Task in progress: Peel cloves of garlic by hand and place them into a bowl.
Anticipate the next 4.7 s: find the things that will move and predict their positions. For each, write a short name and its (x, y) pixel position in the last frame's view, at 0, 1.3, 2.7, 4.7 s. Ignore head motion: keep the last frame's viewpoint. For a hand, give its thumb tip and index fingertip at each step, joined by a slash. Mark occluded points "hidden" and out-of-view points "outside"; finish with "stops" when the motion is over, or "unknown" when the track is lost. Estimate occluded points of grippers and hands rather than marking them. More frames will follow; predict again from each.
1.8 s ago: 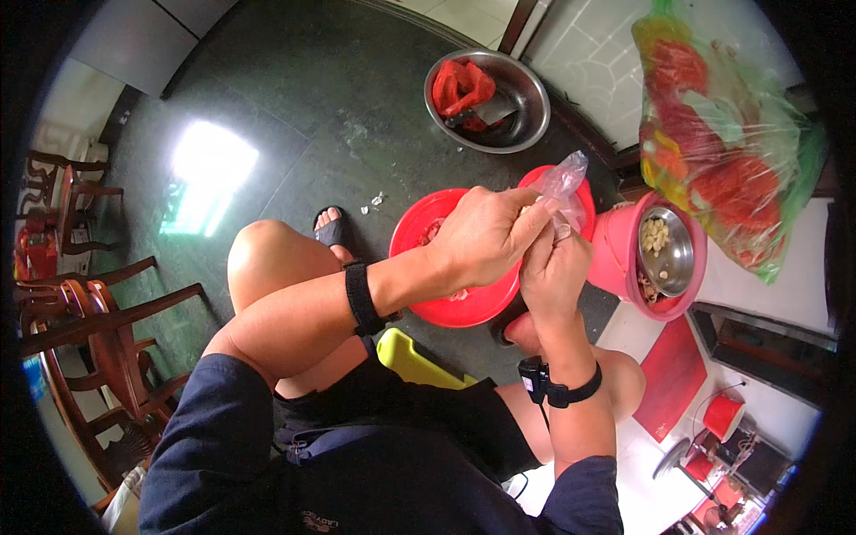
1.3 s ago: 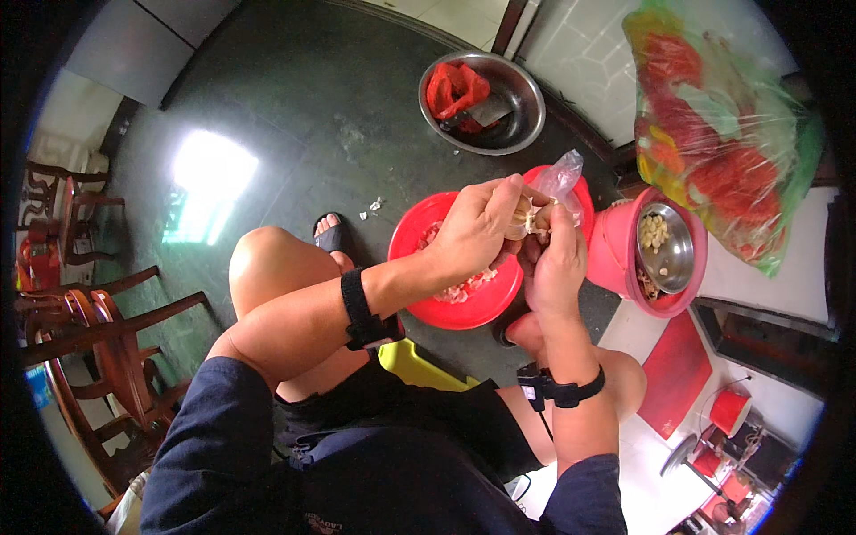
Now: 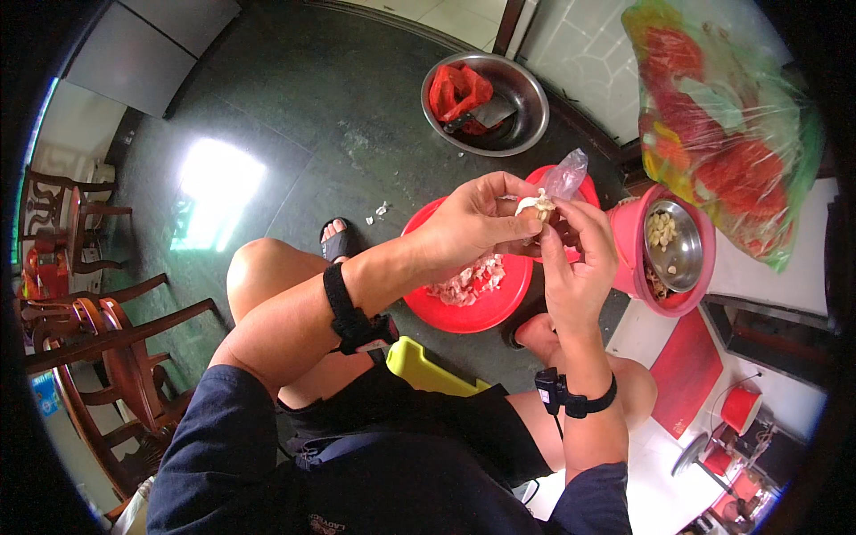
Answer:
partial garlic bulb: (538, 206) (543, 228) (521, 234) hidden
left hand: (537, 216)/(542, 196) (539, 205)/(568, 216) (524, 207)/(550, 198) (524, 223)/(532, 204)
right hand: (544, 229)/(559, 203) (527, 226)/(532, 227) (552, 214)/(536, 218) (549, 227)/(549, 219)

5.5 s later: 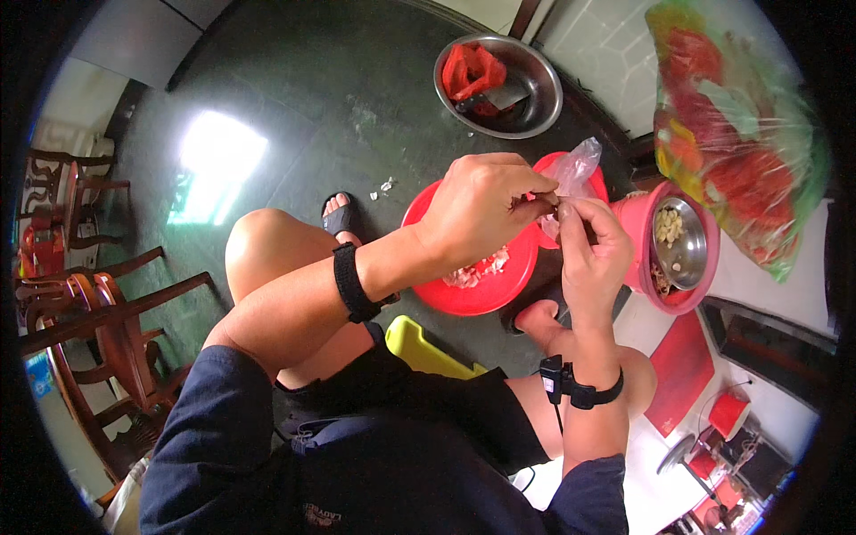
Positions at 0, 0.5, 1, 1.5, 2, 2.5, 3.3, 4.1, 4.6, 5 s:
partial garlic bulb: hidden (523, 196) (526, 200) (528, 205) (533, 198) (527, 199) (518, 172) (518, 183) (511, 191) (518, 187)
garlic clove: (550, 199) (558, 202) (559, 193) (558, 210) (574, 210) (561, 214) (559, 176) (566, 194) (553, 204) (564, 207)
left hand: (539, 203)/(553, 183) (559, 203)/(563, 196) (560, 204)/(573, 180) (557, 220)/(565, 189) (579, 226)/(588, 195) (558, 223)/(559, 200) (569, 188)/(575, 175) (560, 202)/(558, 188) (544, 208)/(539, 199) (561, 212)/(570, 202)
right hand: (563, 210)/(563, 206) (569, 206)/(569, 205) (588, 205)/(594, 195) (576, 204)/(581, 201) (589, 205)/(584, 201) (578, 218)/(585, 211) (588, 214)/(597, 206) (570, 214)/(581, 203) (571, 219)/(574, 212) (588, 219)/(584, 217)

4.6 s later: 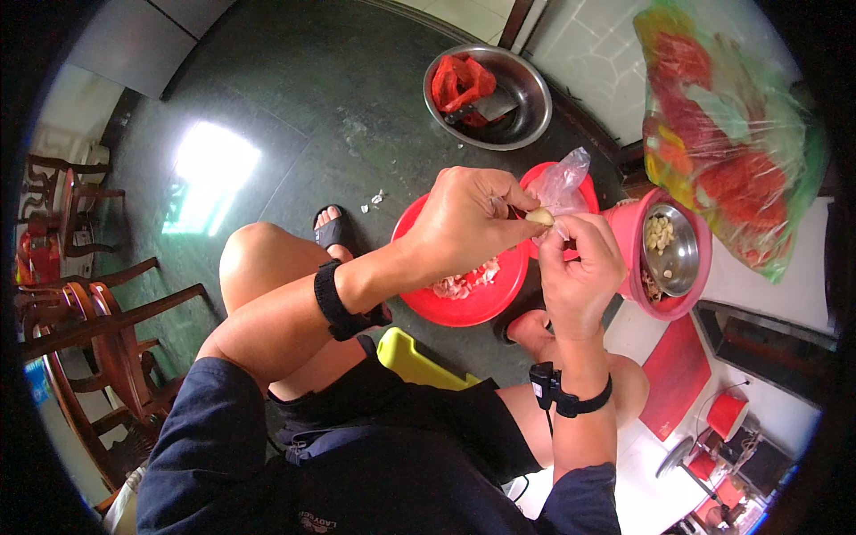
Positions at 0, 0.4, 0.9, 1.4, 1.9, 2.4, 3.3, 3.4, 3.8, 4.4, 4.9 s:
partial garlic bulb: (496, 205) (502, 202) (501, 201) (498, 199) (494, 196) (511, 205) (537, 219) (540, 214) (549, 213) (553, 220) hidden
left hand: (530, 221)/(525, 212) (545, 226)/(555, 216) (540, 225)/(543, 209) (527, 227)/(540, 204) (539, 212)/(543, 202) (524, 220)/(517, 235) (542, 236)/(554, 194) (543, 235)/(553, 191) (553, 242)/(561, 202) (548, 193)/(564, 191) (536, 189)/(540, 184)
right hand: (557, 231)/(559, 224) (574, 231)/(569, 229) (557, 223)/(556, 217) (549, 222)/(556, 213) (578, 215)/(570, 210) (528, 236)/(533, 226) (558, 235)/(560, 214) (553, 233)/(557, 215) (560, 226)/(568, 216) (549, 230)/(562, 201) (532, 231)/(537, 224)

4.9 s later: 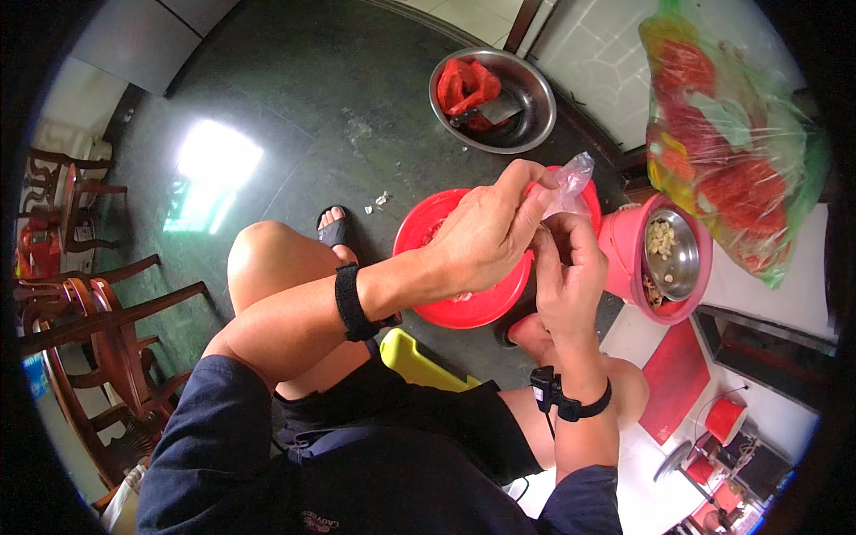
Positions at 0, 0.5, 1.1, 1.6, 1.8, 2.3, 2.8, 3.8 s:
partial garlic bulb: hidden hidden (529, 198) (490, 210) (486, 212) (494, 211) (503, 210) (534, 217)
left hand: (543, 193)/(546, 188) (540, 196)/(538, 213) (547, 183)/(550, 224) (501, 196)/(512, 207) (494, 192)/(498, 211) (512, 186)/(543, 221) (509, 192)/(504, 214) (527, 204)/(542, 210)
right hand: (538, 235)/(543, 228) (552, 229)/(556, 225) (560, 226)/(557, 229) (528, 248)/(525, 247) (501, 262)/(504, 250) (519, 232)/(527, 206) (533, 239)/(533, 233) (535, 236)/(556, 205)

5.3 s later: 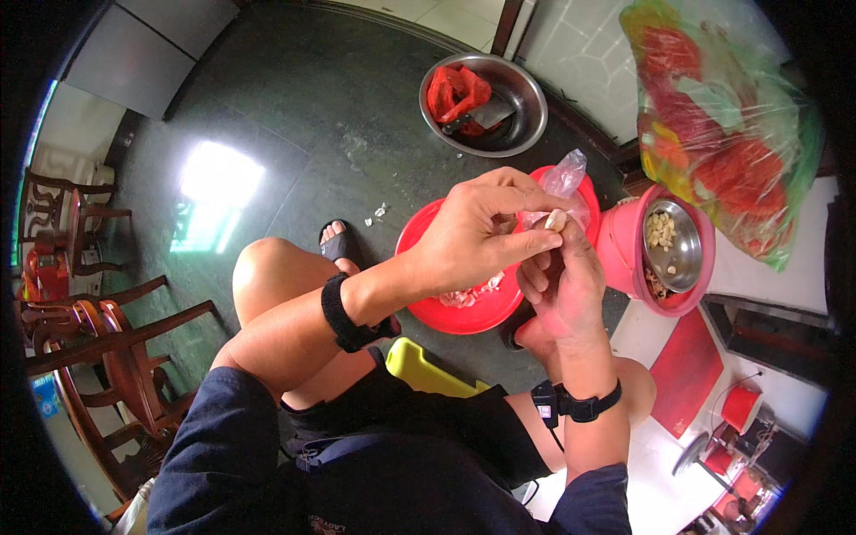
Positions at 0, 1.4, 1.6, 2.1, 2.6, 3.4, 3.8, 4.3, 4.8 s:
garlic clove: (555, 221) (534, 220) hidden hidden hidden (520, 223) (518, 229) (535, 221) (536, 218)
left hand: (553, 239)/(565, 209) (519, 234)/(529, 211) (519, 235)/(530, 210) (504, 243)/(511, 228) (501, 250)/(502, 241) (514, 238)/(520, 221) (507, 239)/(518, 212) (527, 228)/(535, 207) (538, 225)/(548, 209)
right hand: (577, 221)/(547, 231) (538, 230)/(540, 217) (540, 230)/(537, 225) (523, 241)/(527, 235) (516, 250)/(517, 244) (537, 243)/(532, 246) (529, 240)/(530, 235) (549, 232)/(548, 229) (566, 232)/(571, 212)

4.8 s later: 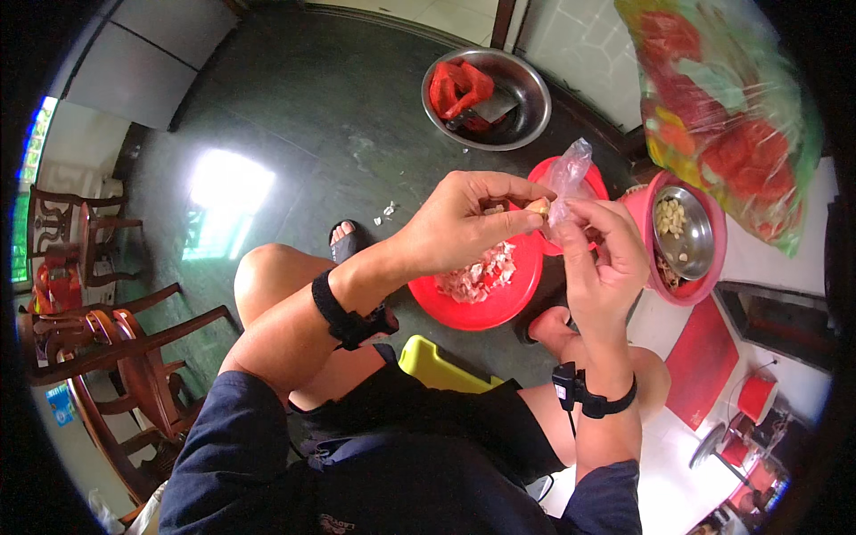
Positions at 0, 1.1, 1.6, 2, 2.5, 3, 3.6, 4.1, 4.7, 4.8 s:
left hand: (541, 214)/(551, 198) (535, 219)/(546, 206) (531, 222)/(533, 204) (543, 228)/(541, 215) (539, 209)/(544, 195) (531, 223)/(543, 205) (536, 202)/(548, 196) (538, 212)/(542, 178) (532, 204)/(541, 188) (533, 209)/(542, 191)
right hand: (570, 220)/(574, 200) (564, 225)/(567, 217) (553, 224)/(557, 211) (561, 222)/(568, 217) (574, 218)/(576, 203) (559, 223)/(561, 215) (565, 222)/(569, 216) (545, 224)/(554, 207) (554, 224)/(555, 208) (554, 223)/(557, 212)

